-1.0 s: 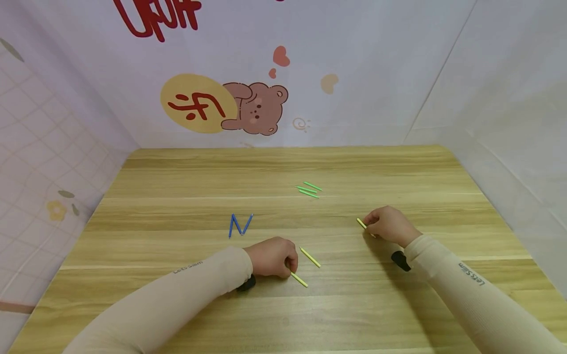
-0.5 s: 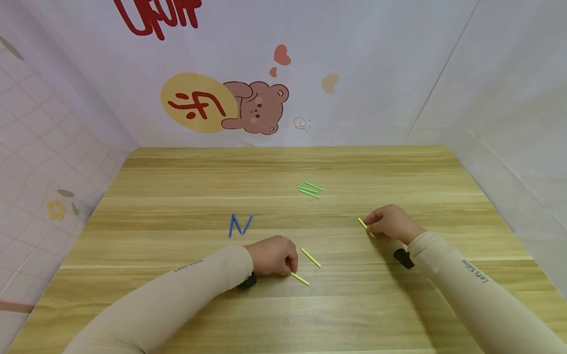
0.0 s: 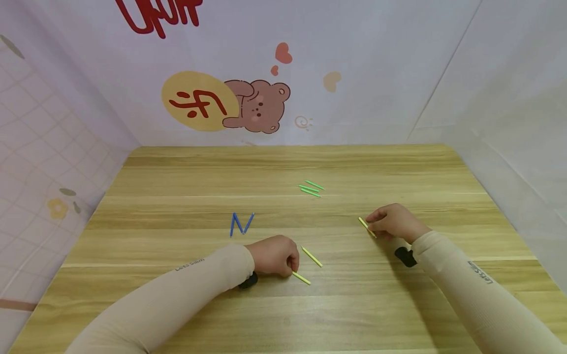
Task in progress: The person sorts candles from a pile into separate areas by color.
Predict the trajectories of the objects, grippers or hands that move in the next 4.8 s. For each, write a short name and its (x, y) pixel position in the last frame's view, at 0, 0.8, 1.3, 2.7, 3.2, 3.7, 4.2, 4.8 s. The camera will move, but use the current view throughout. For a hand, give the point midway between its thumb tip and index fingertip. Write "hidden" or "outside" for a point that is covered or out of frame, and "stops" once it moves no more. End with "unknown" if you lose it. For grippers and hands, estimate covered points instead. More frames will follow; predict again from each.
right hand: (369, 228) (369, 227) (370, 227) (348, 238) (339, 243) (330, 250) (319, 259) (315, 261)

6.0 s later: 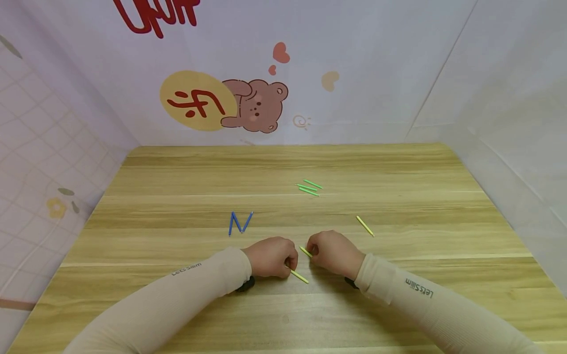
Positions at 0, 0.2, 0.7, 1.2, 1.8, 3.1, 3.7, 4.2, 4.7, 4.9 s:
yellow candle: (309, 255) (309, 255) (310, 255) (311, 253) (318, 245) (344, 229) (356, 226) stops
yellow candle: (298, 275) (298, 275) (297, 276) (298, 276) (298, 276) (299, 275) (299, 276) (298, 275) (301, 268) (304, 259)
left hand: (288, 275) (288, 275) (288, 274) (288, 275) (288, 275) (288, 275) (288, 275) (287, 275) (292, 267) (296, 259)
right hand: (315, 258) (315, 258) (315, 259) (316, 258) (324, 249) (350, 233) (361, 229) (366, 228) stops

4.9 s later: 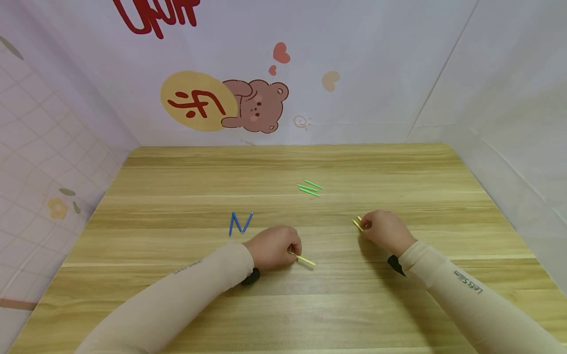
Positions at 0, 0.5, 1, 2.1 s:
yellow candle: (304, 260) (325, 234) (342, 227) hidden
left hand: (296, 260) (316, 236) (333, 227) unknown

